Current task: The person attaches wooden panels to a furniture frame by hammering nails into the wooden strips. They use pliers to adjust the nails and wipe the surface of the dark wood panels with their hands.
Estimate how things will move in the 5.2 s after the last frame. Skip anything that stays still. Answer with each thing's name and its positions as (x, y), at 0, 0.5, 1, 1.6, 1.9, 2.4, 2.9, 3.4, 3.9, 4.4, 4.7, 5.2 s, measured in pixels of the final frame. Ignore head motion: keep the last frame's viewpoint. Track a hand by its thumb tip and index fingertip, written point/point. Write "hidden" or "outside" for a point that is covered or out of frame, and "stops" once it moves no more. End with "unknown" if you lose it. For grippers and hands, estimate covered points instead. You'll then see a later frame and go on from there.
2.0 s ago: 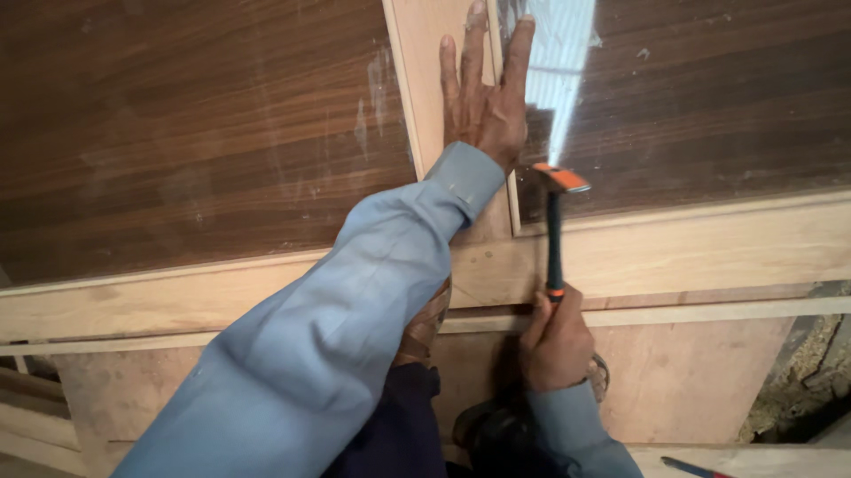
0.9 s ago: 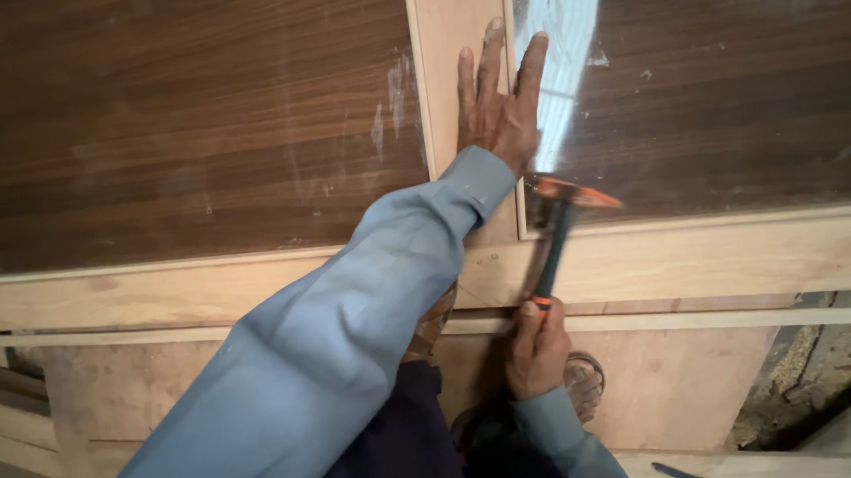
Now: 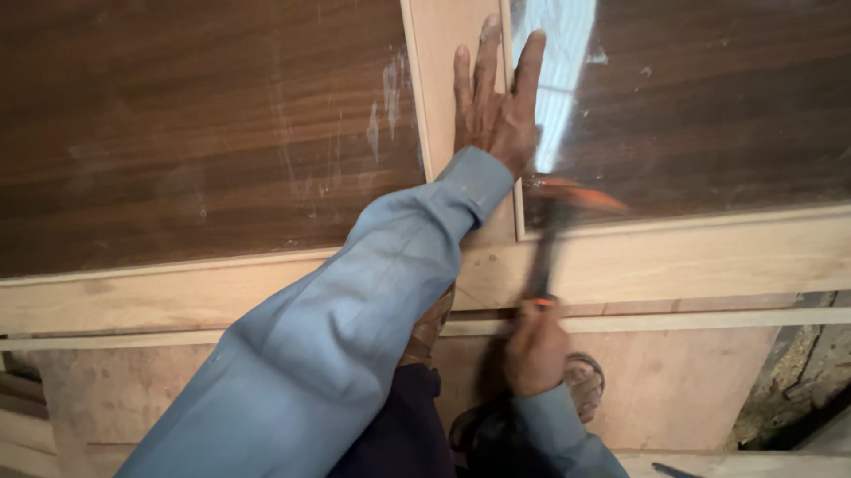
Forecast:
orange and black hammer: (547, 250) (569, 252) (613, 265) (557, 249) (555, 247) (557, 248) (562, 245) (577, 277) (558, 280) (568, 280) (570, 278) (559, 278)
left hand: (516, 106)/(538, 27) (513, 115)/(535, 26) (507, 101)/(540, 22) (521, 126)/(538, 26) (511, 104)/(538, 20) (514, 114)/(536, 22) (511, 114)/(534, 21) (511, 95)/(535, 29) (519, 194)/(515, 189) (521, 185)/(518, 174) (522, 177)/(519, 167) (505, 183)/(507, 180)
right hand: (543, 299)/(544, 303) (530, 304)/(534, 305) (556, 309)/(551, 307) (534, 305)/(541, 297) (536, 301)/(548, 289) (547, 302)/(559, 291) (543, 295)/(556, 288) (564, 325)/(542, 329) (540, 330)/(523, 335) (543, 326)/(531, 340) (543, 324)/(534, 338) (537, 322)/(526, 338)

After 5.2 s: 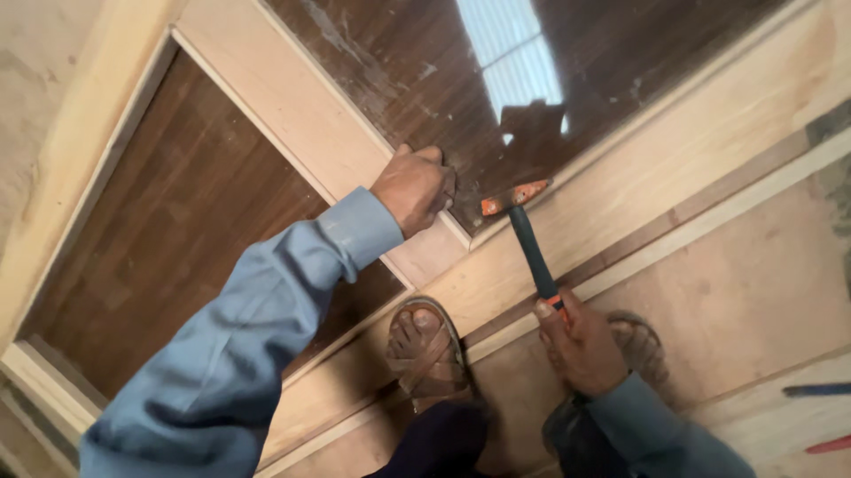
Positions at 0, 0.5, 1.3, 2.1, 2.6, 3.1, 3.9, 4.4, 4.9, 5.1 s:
orange and black hammer: (533, 256) (535, 254) (537, 253) (579, 289) (563, 286) stops
red-handled pincers: (827, 414) (827, 414) (827, 414) (827, 414) outside outside (517, 260) (518, 234) (537, 193) (527, 200)
left hand: (443, 202)/(442, 198) (452, 195)/(448, 191) (440, 202)/(443, 189) (446, 213)/(415, 141) (421, 194)/(395, 119) (445, 225)/(417, 166) (505, 290)/(526, 286) (461, 263)/(469, 251) (367, 137)/(340, 113) (374, 98)/(322, 69)
right hand: (538, 305)/(543, 324) (541, 301)/(545, 321) (541, 303)/(544, 315) (591, 337)/(605, 340) outside (787, 345)/(789, 336) (553, 295)/(529, 300) (568, 264)/(527, 259) (597, 193)/(567, 214) (574, 198)/(565, 223)

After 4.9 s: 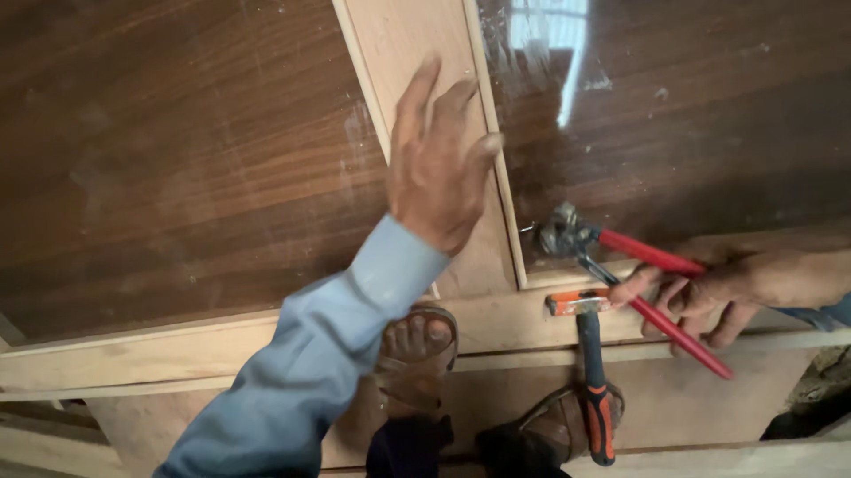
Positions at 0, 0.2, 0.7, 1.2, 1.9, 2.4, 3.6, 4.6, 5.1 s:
red-handled pincers: (622, 268) (612, 270) (602, 258) (601, 258) (605, 257) (604, 279) outside outside (649, 459)
left hand: (493, 133)/(472, 82) (527, 88)/(484, 12) (541, 78)/(488, 2) (535, 73)/outside (542, 69)/outside (539, 64)/outside (518, 55)/outside (505, 46)/outside (520, 49)/outside
right hand: (683, 300)/(627, 289) (663, 299)/(622, 298) (637, 281)/(633, 297) (641, 292)/(626, 284) (629, 237)/(654, 298) (627, 310)/(631, 325) outside/(675, 469) (673, 471)/(655, 454) (625, 460)/(607, 454)

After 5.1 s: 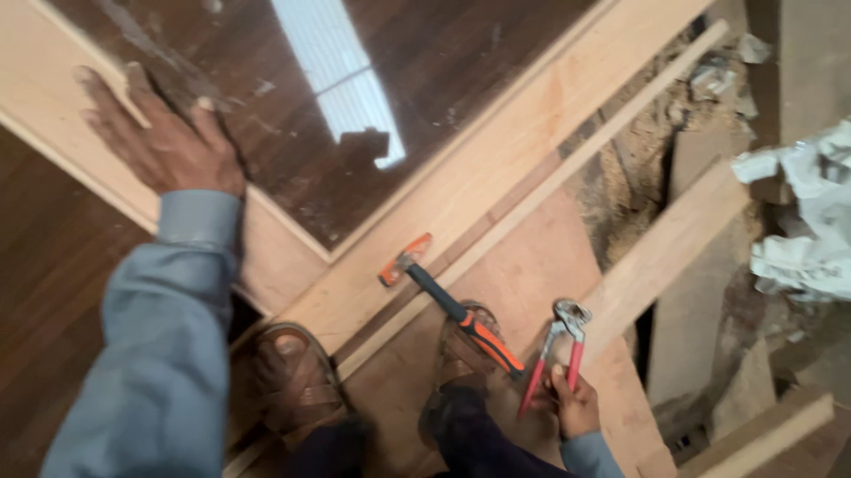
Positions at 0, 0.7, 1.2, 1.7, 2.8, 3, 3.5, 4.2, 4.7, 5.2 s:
orange and black hammer: (441, 297) (441, 297) (441, 297) (441, 297) (441, 297) (441, 297) (420, 285) (432, 313) (418, 327) (416, 324)
red-handled pincers: (560, 348) hidden hidden hidden hidden hidden hidden hidden (532, 298) (532, 298)
left hand: (201, 121)/(135, 80) (185, 116)/(98, 73) (198, 119)/(116, 73) (193, 106)/(113, 63) (326, 253)/(325, 249) (330, 259)/(330, 247) (262, 208)/(267, 201) (275, 212)/(281, 201) (267, 212)/(275, 207) (265, 213)/(275, 208)
right hand: (560, 366)/(549, 374) (505, 128)/(512, 120) outside outside (342, 249)/(351, 241) (343, 255)/(353, 244) (380, 252)/(391, 243) (428, 306)/(438, 293) (431, 341)/(419, 311) (426, 339)/(417, 308)

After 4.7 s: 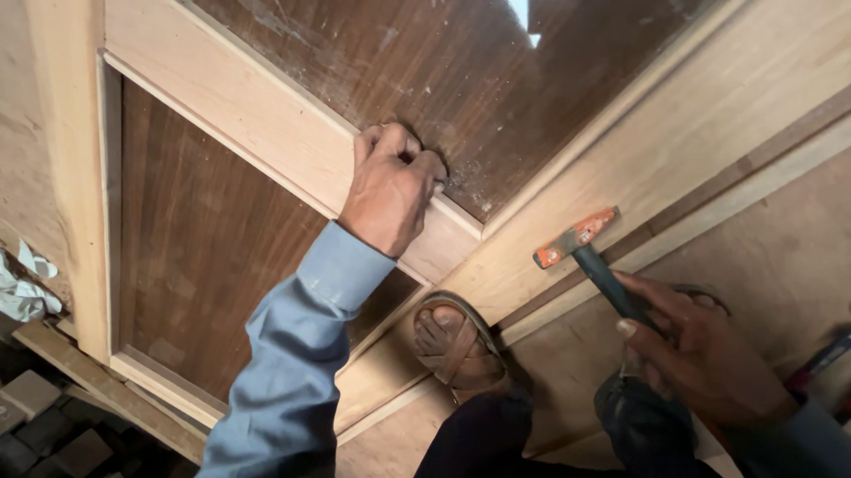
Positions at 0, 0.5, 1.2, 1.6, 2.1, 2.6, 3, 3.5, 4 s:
orange and black hammer: (610, 285) (607, 282) (606, 222) (535, 206) (532, 199) (530, 199) (588, 180) (576, 238) (597, 267)
left hand: (431, 179)/(439, 174) (429, 179)/(440, 173) (436, 184)/(439, 178) (437, 182)/(437, 179) (433, 183)/(435, 182) (434, 182)/(436, 183) (369, 178)/(355, 138) (358, 45)/outside (375, 68)/(282, 44)
right hand: (620, 330)/(611, 282) (614, 326)/(610, 277) (593, 302)/(587, 275) (543, 267)/(533, 272) (543, 256)/(539, 265) (549, 256)/(549, 266) (593, 248)/(598, 251) (582, 276)/(585, 248) (569, 264)/(560, 232)

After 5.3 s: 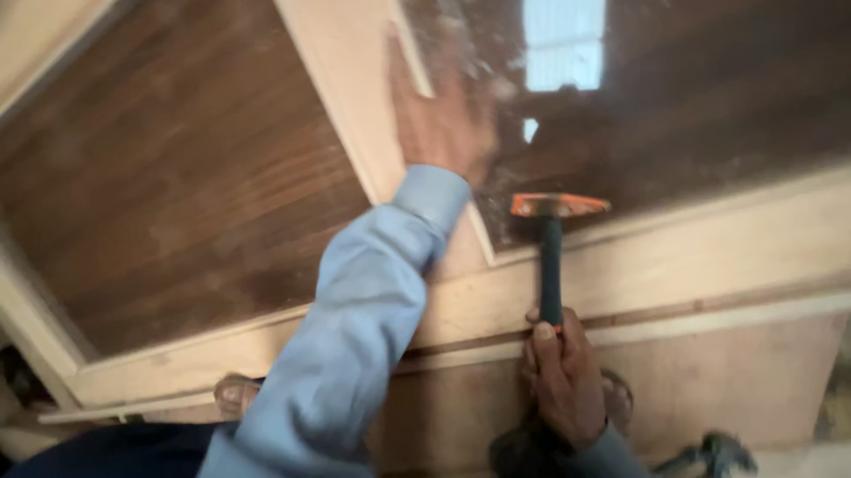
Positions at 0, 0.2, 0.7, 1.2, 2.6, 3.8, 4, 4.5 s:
orange and black hammer: (551, 272) (544, 279) (553, 286) (504, 328) (531, 277) (539, 270) (544, 269) (552, 270)
left hand: (507, 79)/(447, 7) (485, 57)/(427, 6) (466, 56)/(436, 4) (457, 50)/(419, 9) (448, 50)/(408, 7) (473, 48)/outside (474, 43)/outside (480, 50)/outside
right hand: (541, 323)/(525, 317) (535, 341)/(526, 335) (543, 341)/(532, 332) (531, 369)/(534, 341) (543, 325)/(534, 328) (538, 335)/(527, 339) (536, 333)/(526, 340) (548, 330)/(538, 333)

